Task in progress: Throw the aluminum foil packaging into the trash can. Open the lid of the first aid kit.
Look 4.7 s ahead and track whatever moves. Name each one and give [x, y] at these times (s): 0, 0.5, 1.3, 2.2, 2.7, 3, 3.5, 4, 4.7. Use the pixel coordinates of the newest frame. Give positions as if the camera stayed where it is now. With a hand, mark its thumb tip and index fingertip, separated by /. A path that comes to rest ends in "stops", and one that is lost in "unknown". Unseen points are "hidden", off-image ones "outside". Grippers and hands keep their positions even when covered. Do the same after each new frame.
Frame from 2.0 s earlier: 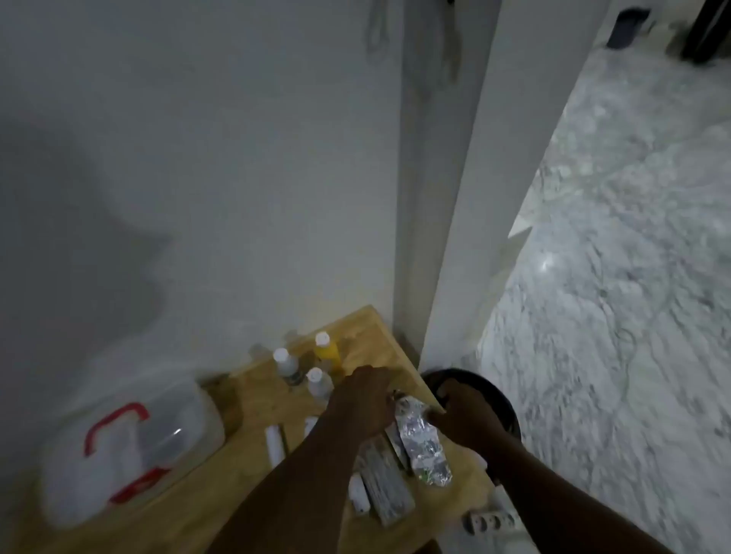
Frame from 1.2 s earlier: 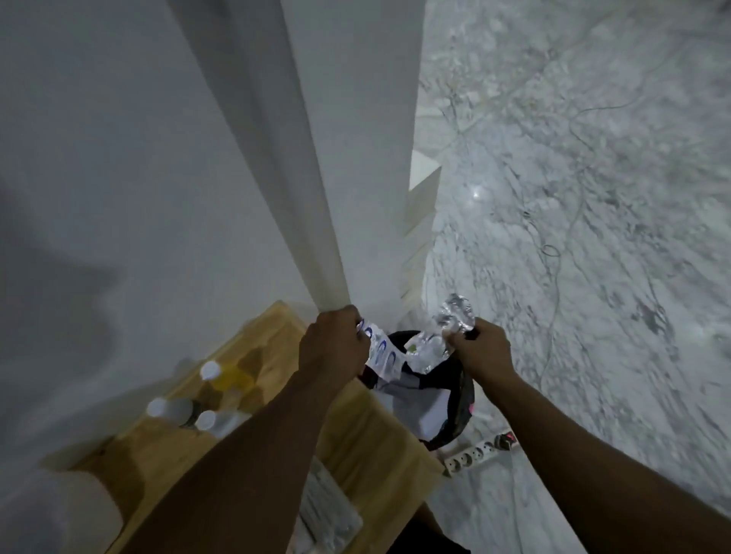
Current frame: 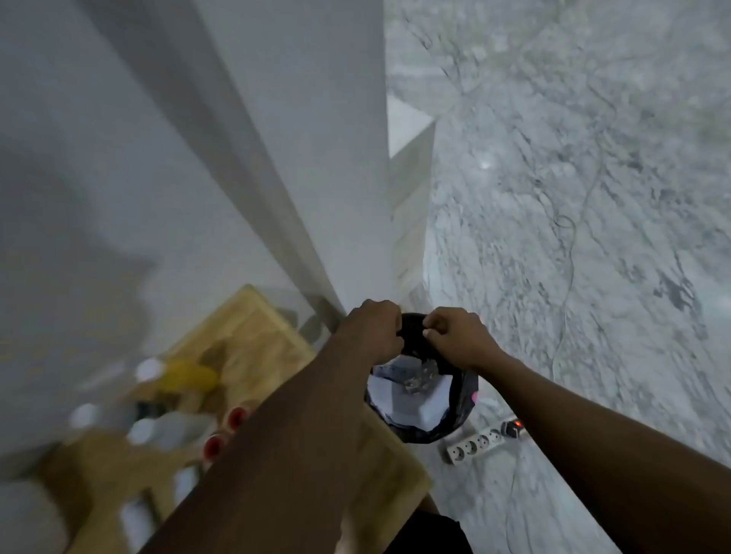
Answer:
white first aid box with clear lid: [25, 520] [25, 520] [25, 520] outside outside outside outside outside outside
left hand: [400, 338]/[394, 329] outside outside outside outside outside outside unknown
right hand: [428, 331]/[425, 327] outside outside outside outside outside outside outside outside

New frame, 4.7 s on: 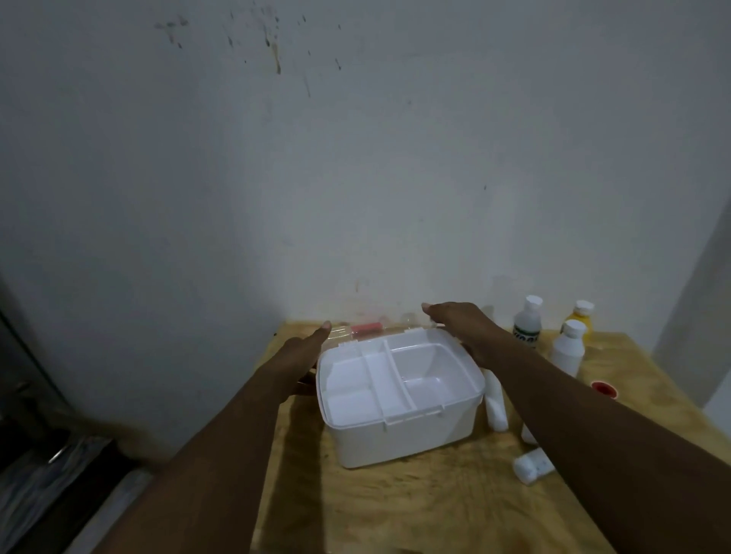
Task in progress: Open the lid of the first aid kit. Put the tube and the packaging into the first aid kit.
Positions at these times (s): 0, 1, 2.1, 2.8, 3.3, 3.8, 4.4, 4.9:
white first aid box with clear lid: [400, 396] [404, 408] [410, 414] stops
short wrapped bandage roll: hidden [608, 500] [347, 403] [364, 404] stops
clear packet of cotton swabs: [697, 538] [697, 538] [697, 538] [697, 538] outside [659, 424] [439, 401] [442, 402]
left hand: [331, 318]/[326, 352] [337, 393]/[326, 372] [321, 370]/[334, 368] [324, 372]/[339, 377] [338, 377]/[344, 373] [339, 391]/[349, 398] [337, 381]/[336, 388] [341, 379]/[339, 387]
right hand: [422, 306]/[425, 314] [601, 489]/[602, 445] [364, 397]/[352, 388] [402, 368]/[380, 354] [626, 475]/[648, 455] [612, 354]/[633, 332] [436, 375]/[450, 362] [447, 364]/[455, 361]

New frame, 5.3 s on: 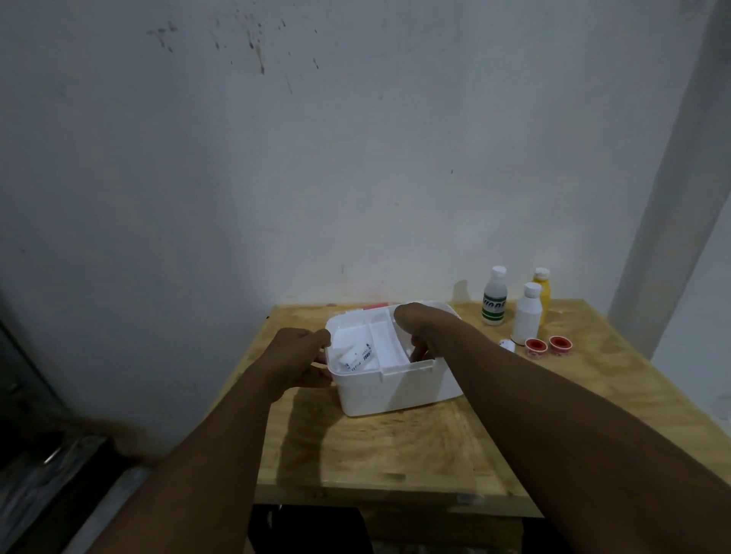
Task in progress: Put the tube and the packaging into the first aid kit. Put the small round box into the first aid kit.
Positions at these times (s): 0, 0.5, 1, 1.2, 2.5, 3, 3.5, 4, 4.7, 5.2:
long white gauze roll: [506, 346] [506, 346] [506, 346] [496, 376] [370, 326] [376, 342] [375, 341] [383, 338] stops
small round red tape roll: [536, 347] [536, 347] [536, 347] [536, 347] [536, 347] [536, 347] [536, 347] [536, 347] [545, 346] [543, 316]
small round red tape roll: [560, 345] [560, 345] [560, 345] [560, 345] [560, 345] [560, 345] [560, 345] [560, 345] [559, 344] [572, 299]
left hand: [331, 343]/[332, 354] [324, 340]/[326, 354] [324, 337]/[326, 357] [323, 338]/[322, 362] [322, 338]/[325, 361] [324, 337]/[324, 358] [321, 337]/[324, 357] [386, 290]/[380, 286] [550, 348]/[536, 346] [544, 314]/[536, 315]
right hand: [403, 320]/[407, 334] [380, 301]/[371, 331] [486, 320]/[492, 323] [488, 357]/[497, 350] [371, 329]/[380, 317] [384, 330]/[381, 331] [380, 329]/[379, 332] [518, 259]/[509, 255] [563, 346]/[560, 342] [566, 303]/[576, 305]

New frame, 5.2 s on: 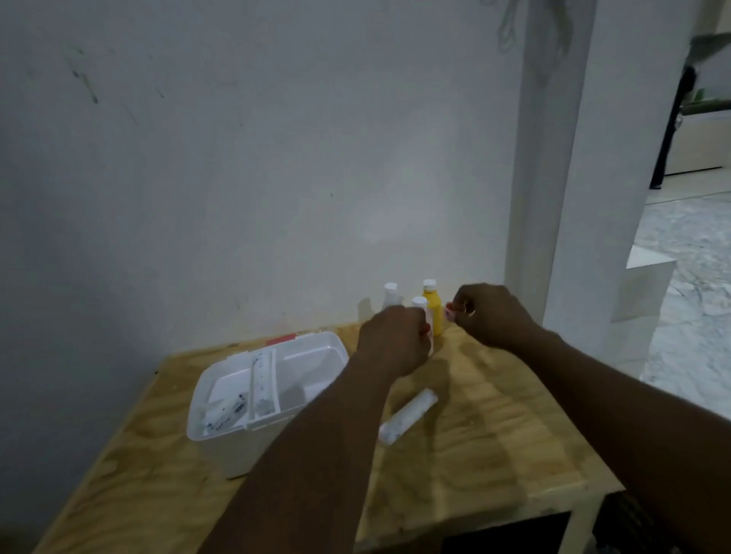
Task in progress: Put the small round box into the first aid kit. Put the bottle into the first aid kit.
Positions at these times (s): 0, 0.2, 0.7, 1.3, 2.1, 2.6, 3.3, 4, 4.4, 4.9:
long white gauze roll: [408, 416] [408, 416] [408, 416] [408, 416] [408, 416] [408, 416] [408, 416] [408, 416] [408, 416] [399, 428]
small round red tape roll: [428, 330] [348, 300] [216, 370] [212, 387] [218, 379] stops
small round red tape roll: [452, 310] [385, 278] [231, 361] [218, 376] [227, 374] stops
plain white bottle: [421, 313] [421, 313] [421, 313] [421, 313] [416, 336] [381, 299] [291, 360] [286, 371] stops
left hand: [426, 330]/[422, 330] [352, 300]/[347, 298] [225, 368]/[219, 369] [219, 386]/[218, 378] [220, 369]/[215, 363] [219, 368]/[214, 360] [205, 373]/[212, 360] [204, 375]/[210, 364] [233, 345]/[232, 332] [379, 368]/[381, 355]
right hand: [447, 315]/[456, 315] [379, 283]/[391, 282] [235, 361]/[247, 356] [229, 366]/[230, 365] [389, 298]/[401, 280] [376, 267]/[384, 260] [284, 331]/[285, 320] [289, 344]/[288, 331] [347, 312]/[356, 303] [418, 403]/[440, 401]

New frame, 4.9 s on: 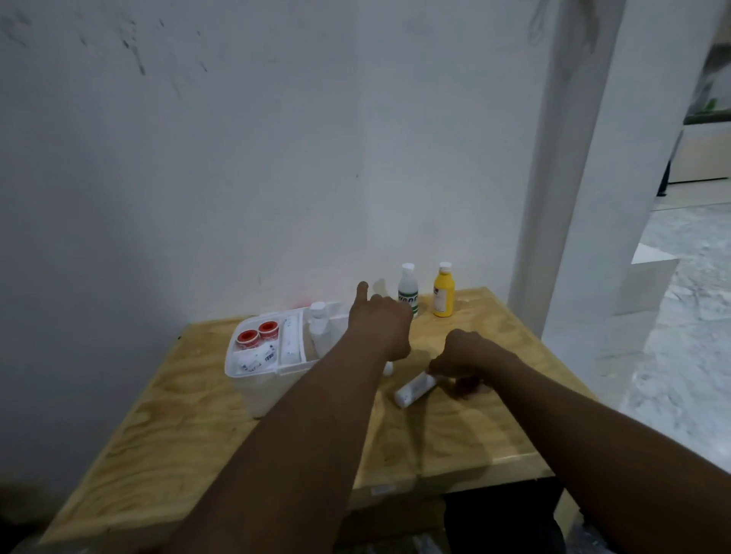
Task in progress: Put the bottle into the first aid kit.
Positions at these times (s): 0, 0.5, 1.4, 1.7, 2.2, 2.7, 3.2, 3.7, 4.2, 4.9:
long white gauze roll: [387, 366] [370, 328] [335, 252] [291, 295] [314, 330] [316, 346] [312, 354] stops
long white gauze roll: [417, 388] [451, 377] [406, 272] [335, 291] [336, 330] [333, 346] stops
left hand: [397, 337]/[399, 327] [400, 347]/[392, 351] [347, 266]/[338, 268] [302, 304]/[290, 272] [328, 352]/[315, 332] [325, 352]/[323, 339] [319, 354]/[319, 353] [310, 350]/[318, 340] stops
right hand: [432, 371]/[453, 370] [446, 358]/[454, 354] [405, 253]/[412, 244] [335, 275]/[341, 260] [345, 332]/[338, 314] [341, 340]/[336, 335] [341, 338]/[339, 343] [334, 338]/[331, 341] stops

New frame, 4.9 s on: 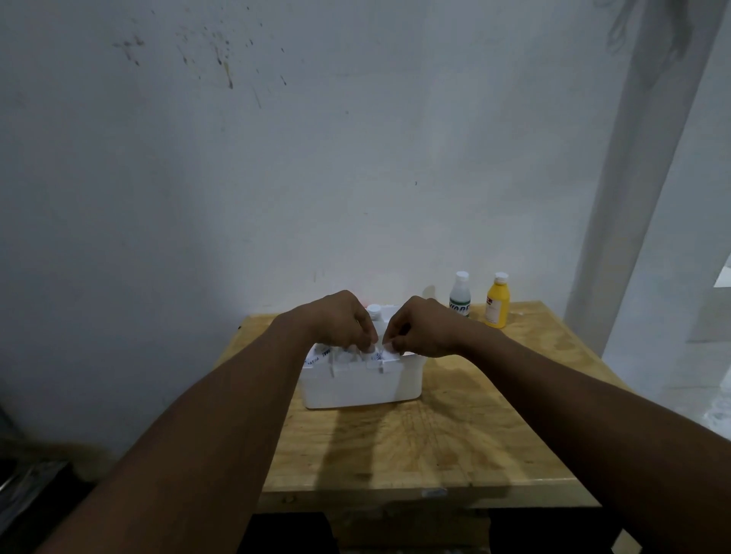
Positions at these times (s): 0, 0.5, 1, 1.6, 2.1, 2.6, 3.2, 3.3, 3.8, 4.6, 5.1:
bottle with green label: [459, 296] [459, 296] [459, 296] [459, 296] [472, 283] [471, 286] [375, 258] [366, 275] [377, 321] [378, 331] [374, 330]
yellow bottle with white cap: [497, 302] [497, 302] [497, 302] [497, 302] [502, 294] [505, 298] [416, 269] [407, 289] [409, 333] [407, 342] [406, 344]
left hand: [368, 350]/[373, 343] [368, 349]/[374, 343] [367, 338]/[375, 338] [432, 285]/[431, 278] [466, 296]/[464, 261] [462, 285]/[456, 273] [364, 233]/[364, 225] [359, 251]/[358, 242] [375, 304]/[375, 294] [382, 339]/[382, 325] [385, 326]/[378, 325]
right hand: [393, 342]/[384, 341] [387, 340]/[383, 342] [387, 323]/[394, 339] [477, 270]/[477, 265] [489, 285]/[490, 269] [500, 279]/[497, 277] [414, 237]/[409, 234] [406, 259]/[400, 255] [402, 315]/[396, 307] [401, 333]/[397, 328] [396, 309]/[397, 315]

